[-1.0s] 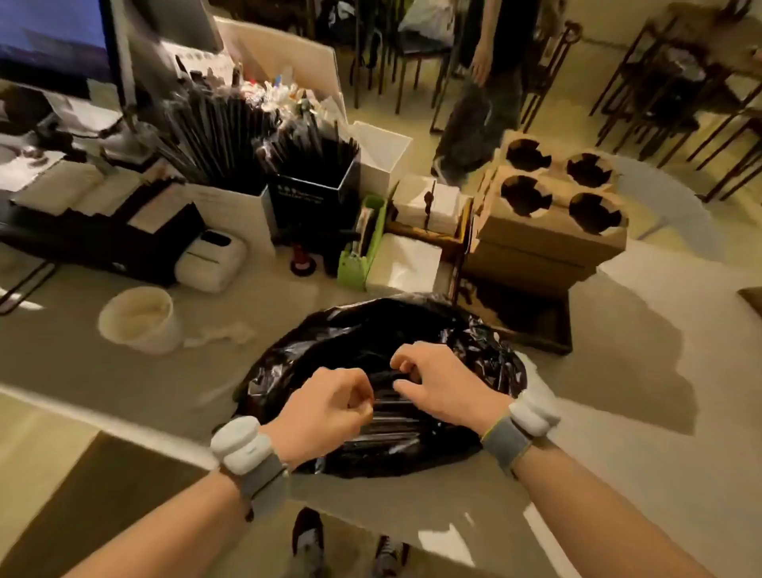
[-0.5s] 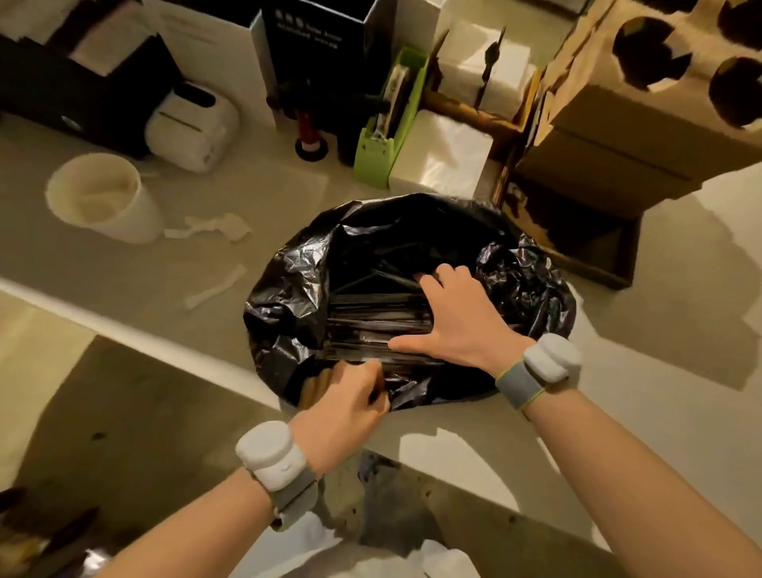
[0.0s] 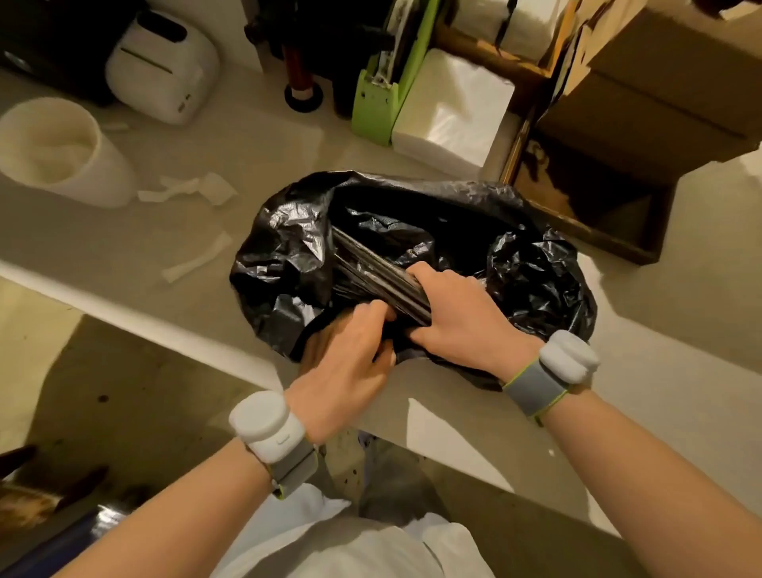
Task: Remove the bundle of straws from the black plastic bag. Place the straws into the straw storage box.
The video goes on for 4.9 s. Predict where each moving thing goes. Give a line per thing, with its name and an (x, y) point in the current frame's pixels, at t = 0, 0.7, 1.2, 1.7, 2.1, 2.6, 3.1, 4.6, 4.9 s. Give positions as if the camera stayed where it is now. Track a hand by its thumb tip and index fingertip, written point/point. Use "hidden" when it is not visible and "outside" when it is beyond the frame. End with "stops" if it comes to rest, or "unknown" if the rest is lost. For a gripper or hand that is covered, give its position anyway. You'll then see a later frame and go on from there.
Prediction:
bundle of wrapped black straws: (399, 286) (388, 308) (396, 283) (456, 226) (417, 278) outside hidden outside outside
black plastic bag: (411, 268) (410, 286) (412, 293) (404, 275) (423, 294) (417, 279) stops
left hand: (391, 345)/(394, 328) (379, 362)/(377, 364) (368, 366)/(362, 375) (342, 322)/(332, 294) (353, 305)/(340, 303) (485, 284)/(468, 172) outside outside outside
right hand: (406, 329)/(402, 282) (390, 349)/(403, 285) (403, 326)/(402, 280) (450, 291)/(468, 270) (461, 347)/(435, 315) (477, 125)/(484, 97) outside outside outside

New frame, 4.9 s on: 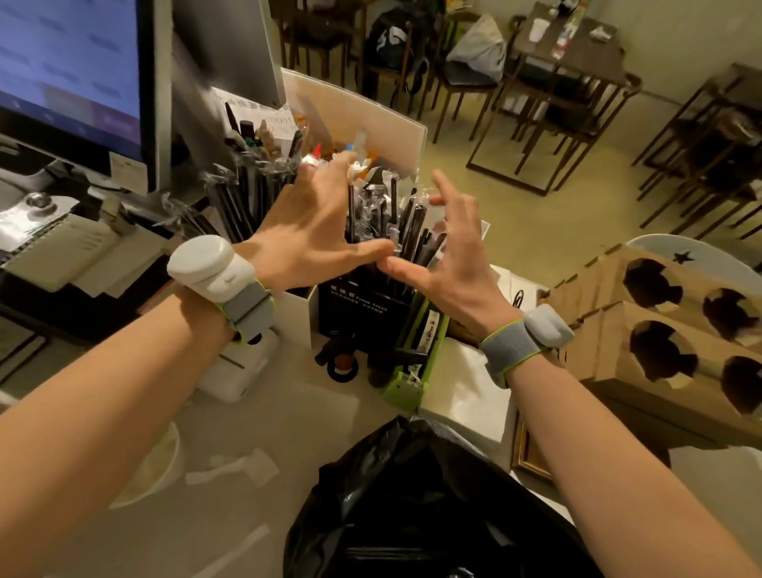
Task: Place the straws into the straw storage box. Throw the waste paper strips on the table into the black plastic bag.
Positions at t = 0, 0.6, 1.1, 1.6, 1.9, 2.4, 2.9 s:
bundle of wrapped black straws: (391, 232) (376, 248) stops
black plastic bag: (429, 512) (429, 512) outside outside outside outside outside
crumpled white paper strip: (236, 467) (236, 467) (236, 467) (236, 467) (236, 467) (210, 478) (237, 519)
left hand: (395, 243)/(357, 155) (378, 265)/(363, 176) outside/(430, 544) outside outside (222, 550)/(202, 532) (218, 541)/(211, 535)
right hand: (379, 260)/(436, 176) (398, 294)/(440, 206) outside/(426, 487) outside/(437, 560) (429, 562)/(426, 546) (211, 540)/(215, 457) (246, 523)/(226, 524)

